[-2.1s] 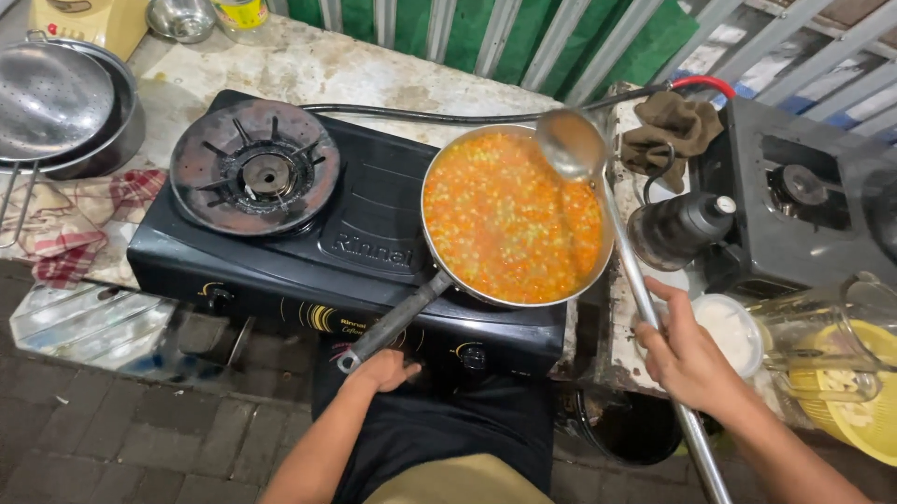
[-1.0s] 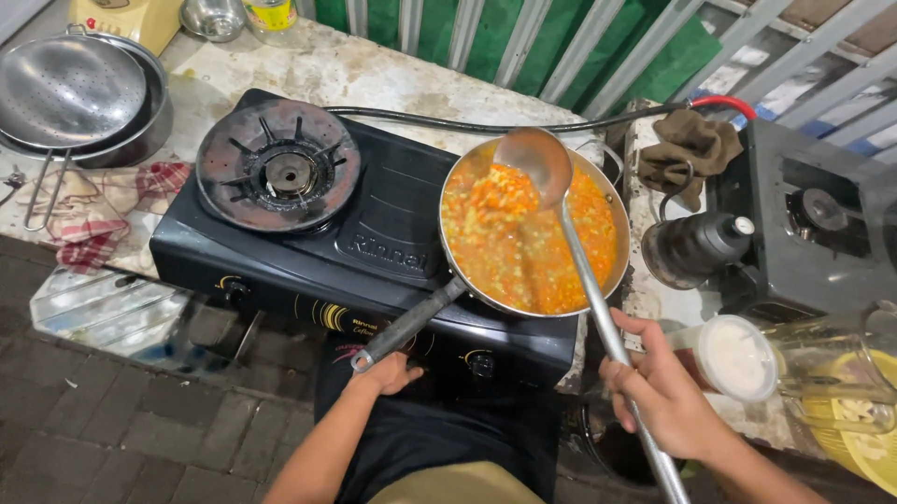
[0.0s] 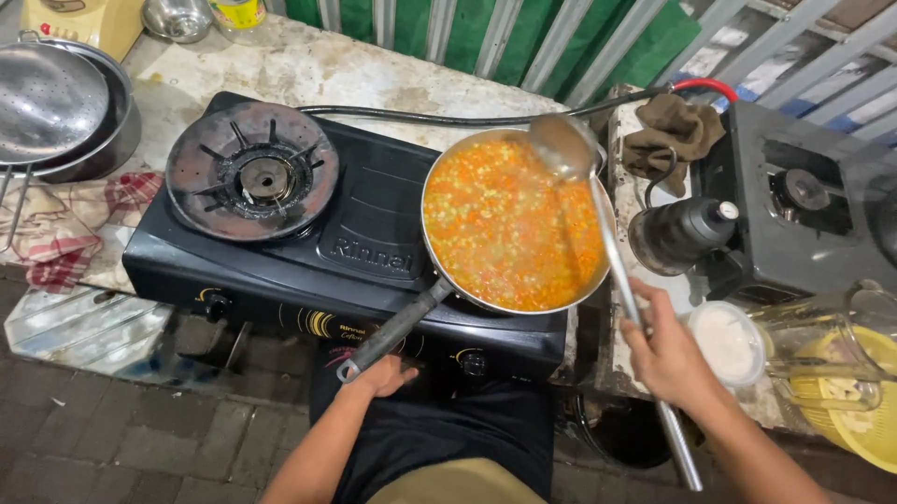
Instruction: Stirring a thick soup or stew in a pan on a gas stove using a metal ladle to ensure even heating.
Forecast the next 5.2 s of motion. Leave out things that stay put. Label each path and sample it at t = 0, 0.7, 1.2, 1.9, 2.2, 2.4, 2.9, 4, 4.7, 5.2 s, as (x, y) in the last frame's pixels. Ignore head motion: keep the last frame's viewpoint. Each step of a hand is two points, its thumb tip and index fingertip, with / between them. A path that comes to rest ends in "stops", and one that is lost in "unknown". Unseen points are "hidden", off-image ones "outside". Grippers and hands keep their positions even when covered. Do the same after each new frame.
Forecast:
long-handled metal ladle: (614, 256) (617, 329) (601, 294) (636, 317) (608, 335) (604, 314) (607, 294) (599, 245) (626, 293) (660, 347)
right hand: (628, 325)/(632, 289) (660, 369)/(641, 346) (627, 369)/(618, 321) (667, 375)/(650, 350) (668, 384)/(636, 352) (665, 379)/(633, 337) (644, 411)/(636, 345) (624, 315)/(622, 273) (736, 362)/(688, 329) (771, 446)/(739, 379)

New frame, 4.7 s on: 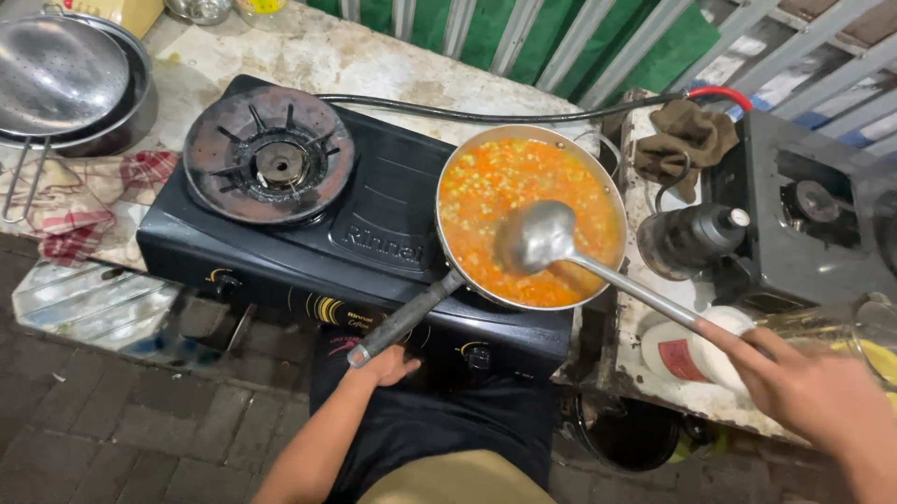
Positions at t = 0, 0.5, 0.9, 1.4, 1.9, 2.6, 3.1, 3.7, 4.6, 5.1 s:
long-handled metal ladle: (639, 291) (669, 346) (612, 288) (631, 254) (601, 306) (611, 236) (584, 284) (589, 304) (618, 302) (641, 257)
right hand: (745, 364)/(700, 329) (776, 448)/(747, 381) (680, 355)/(662, 314) (659, 327)/(655, 296) (657, 354)/(630, 332) (635, 317)/(633, 271) (633, 381)/(623, 328) (637, 399)/(625, 346) (684, 382)/(650, 333) (670, 354)/(668, 297)

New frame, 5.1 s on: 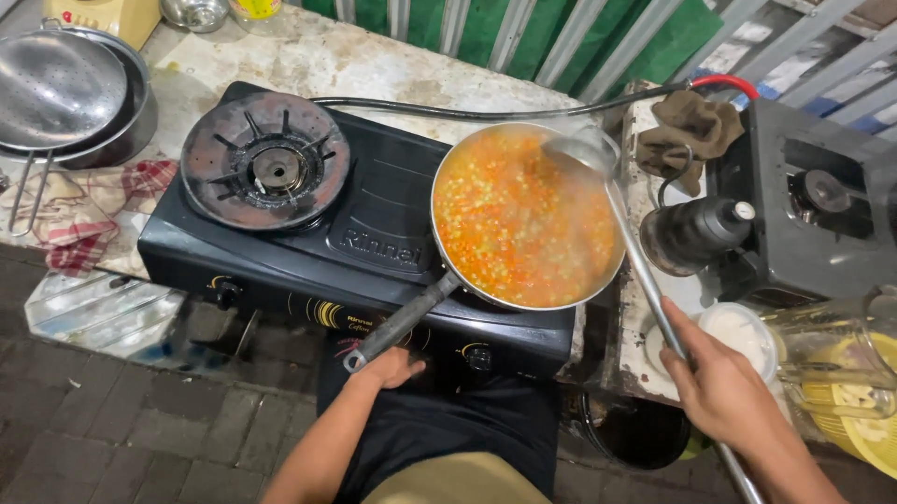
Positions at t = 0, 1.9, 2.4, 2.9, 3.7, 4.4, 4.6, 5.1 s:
long-handled metal ladle: (636, 258) (598, 292) (633, 287) (645, 287) (615, 302) (618, 277) (628, 312) (604, 317)
right hand: (668, 357)/(665, 297) (636, 391)/(636, 337) (660, 386)/(669, 337) (658, 366)/(662, 320) (660, 395)/(644, 331) (636, 352)/(634, 297) (650, 390)/(639, 334) (669, 401)/(633, 342)

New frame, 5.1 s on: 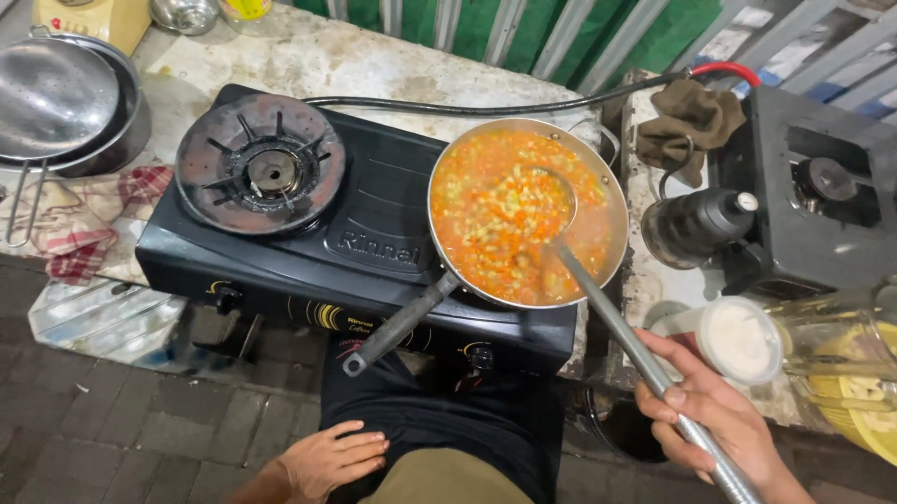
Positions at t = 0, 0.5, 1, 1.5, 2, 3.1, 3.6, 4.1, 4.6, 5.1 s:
long-handled metal ladle: (604, 311) (649, 255) (611, 334) (604, 298) (621, 312) (638, 266) (615, 331) (610, 284) (558, 338) (591, 290)
left hand: (357, 503)/(385, 460) outside/(384, 462) outside/(385, 460) outside/(384, 461) outside/(385, 461) outside/(386, 463) outside/(386, 459) outside/(384, 461) stops
right hand: (670, 393)/(634, 335) (670, 365)/(674, 300) (657, 414)/(630, 355) (638, 402)/(628, 324) (636, 388)/(635, 327) (659, 377)/(662, 308) (677, 418)/(638, 354) (644, 421)/(640, 331) (622, 472)/(597, 384) (627, 390)/(623, 324)

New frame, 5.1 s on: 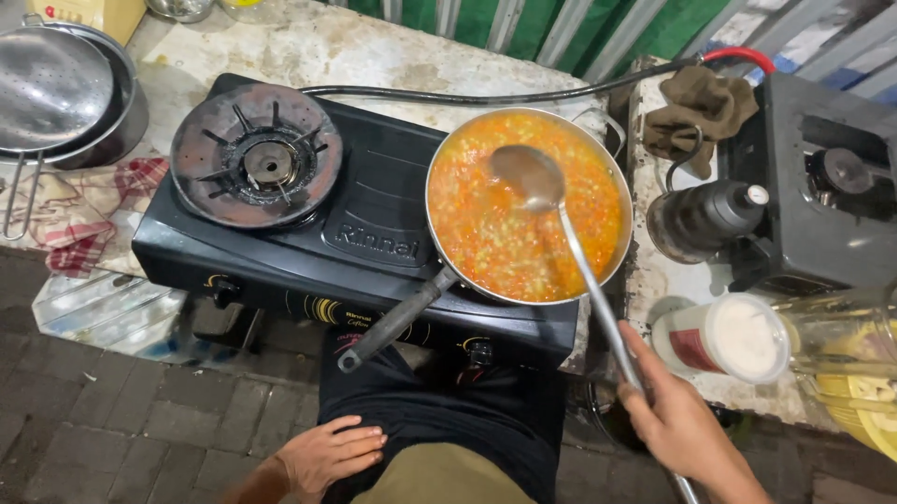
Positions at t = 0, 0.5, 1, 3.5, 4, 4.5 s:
long-handled metal ladle: (591, 286) (642, 310) (613, 307) (567, 259) (597, 251) (644, 281)
right hand: (626, 389)/(623, 321) (658, 413)/(661, 345) (681, 420)/(651, 344) (603, 362)/(602, 302) (621, 342)/(621, 283) (677, 427)/(677, 341)

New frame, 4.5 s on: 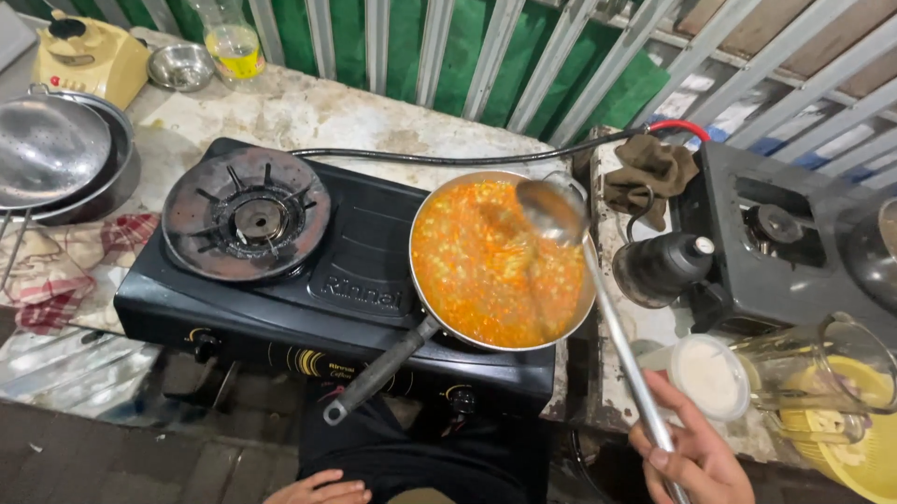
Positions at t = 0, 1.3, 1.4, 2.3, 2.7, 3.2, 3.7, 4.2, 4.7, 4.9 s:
long-handled metal ladle: (611, 319) (601, 320) (599, 308) (573, 362) (578, 351) (600, 316) (556, 327) (557, 333) (588, 345) (595, 349)
left hand: outside/(368, 499) outside outside outside outside outside outside outside outside outside
right hand: (651, 457)/(645, 374) (651, 468)/(643, 381) (624, 437)/(630, 361) outside/(649, 434) (648, 484)/(632, 415) (629, 426)/(625, 350) (597, 439)/(579, 356) (616, 415)/(573, 342) (703, 431)/(629, 356) (743, 492)/(652, 370)

